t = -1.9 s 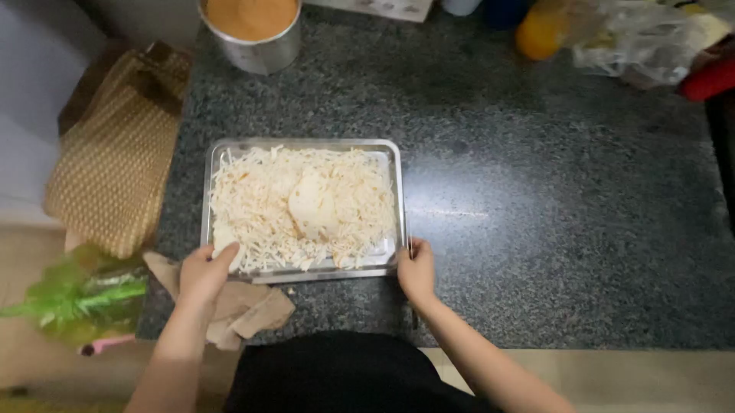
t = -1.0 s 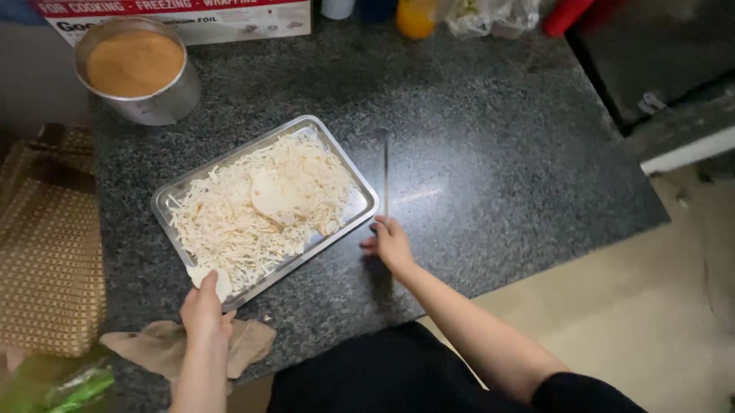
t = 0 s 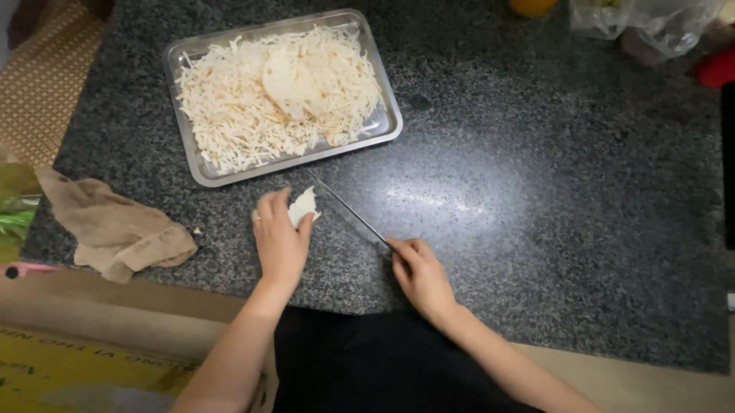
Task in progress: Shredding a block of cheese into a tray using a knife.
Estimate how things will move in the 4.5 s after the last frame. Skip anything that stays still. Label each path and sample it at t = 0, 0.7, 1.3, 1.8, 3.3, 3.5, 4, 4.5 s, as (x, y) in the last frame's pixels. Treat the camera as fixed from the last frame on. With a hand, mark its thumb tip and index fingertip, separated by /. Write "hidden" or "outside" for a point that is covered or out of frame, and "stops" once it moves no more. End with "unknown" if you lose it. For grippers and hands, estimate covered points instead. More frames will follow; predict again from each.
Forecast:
small white piece of cheese: (302, 208) (320, 207) stops
left hand: (313, 219)/(289, 191) (328, 221)/(313, 197) (328, 220)/(312, 195) (326, 222)/(311, 198) (326, 219)/(313, 203) (325, 218)/(311, 203) (325, 219)/(311, 201) (331, 219)/(314, 200)

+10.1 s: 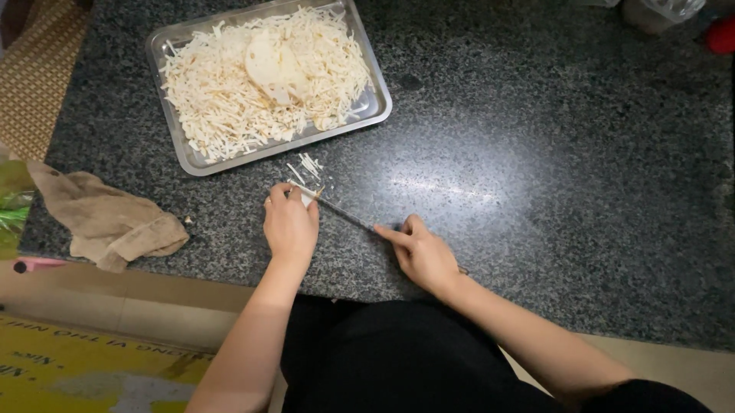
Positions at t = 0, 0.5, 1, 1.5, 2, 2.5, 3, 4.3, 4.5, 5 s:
kitchen knife: (354, 219) (350, 214) (359, 221) (356, 221) (341, 213) (340, 214) (363, 215) (346, 220) (329, 212) (333, 207)
left hand: (316, 209)/(300, 194) (313, 207)/(300, 193) (314, 207)/(299, 194) (315, 209)/(297, 194) (313, 208)/(300, 194) (315, 211)/(302, 196) (312, 212)/(301, 197) (310, 213)/(313, 206) stops
right hand: (397, 246)/(380, 235) (395, 242)/(375, 230) (402, 248)/(383, 235) (398, 247)/(381, 236) (383, 238)/(366, 229) (378, 240)/(363, 230) (394, 241)/(384, 221) (384, 246)/(366, 233) (365, 237)/(347, 224) (370, 237)/(353, 222)

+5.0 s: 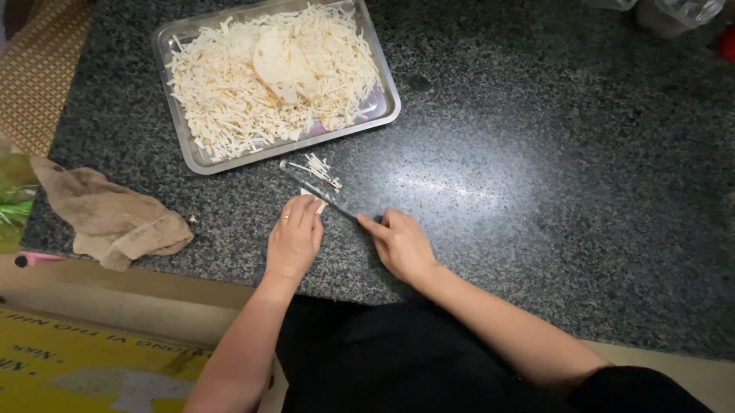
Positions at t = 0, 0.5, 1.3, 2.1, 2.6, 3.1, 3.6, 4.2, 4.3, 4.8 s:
kitchen knife: (339, 205) (351, 220) (334, 210) (348, 219) (348, 221) (348, 211) (341, 219) (340, 219) (330, 213) (345, 218)
right hand: (376, 236)/(358, 221) (388, 249)/(372, 235) (370, 237)/(352, 223) (384, 245)/(367, 233) (386, 247)/(369, 234) (385, 238)/(368, 225) (378, 245)/(360, 232) (379, 245)/(359, 231) (369, 236)/(347, 223) (384, 243)/(366, 231)

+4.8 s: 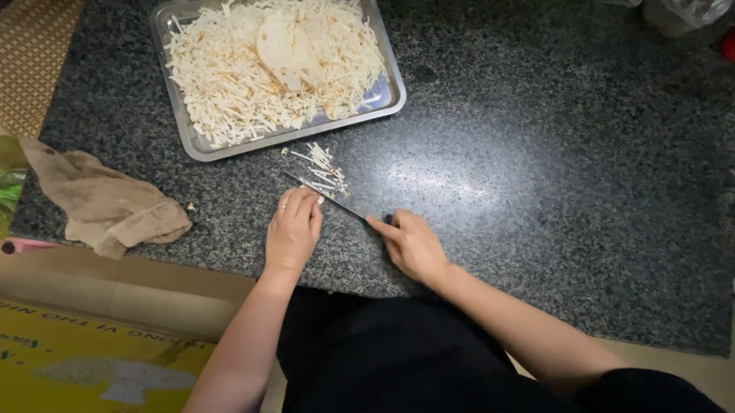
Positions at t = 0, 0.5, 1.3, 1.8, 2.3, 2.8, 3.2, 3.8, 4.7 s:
kitchen knife: (348, 209) (348, 214) (333, 203) (349, 215) (341, 214) (340, 206) (348, 220) (344, 216) (344, 223)
left hand: (314, 204)/(317, 197) (316, 203)/(315, 199) (315, 205)/(315, 202) (316, 205)/(315, 203) (314, 206)/(315, 204) (315, 206)/(313, 207) stops
right hand: (386, 235)/(368, 222) (387, 240)/(366, 226) (370, 231)/(352, 216) (386, 241)/(369, 230) (381, 242)/(361, 227) (374, 232)/(358, 217) (382, 246)/(366, 233) stops

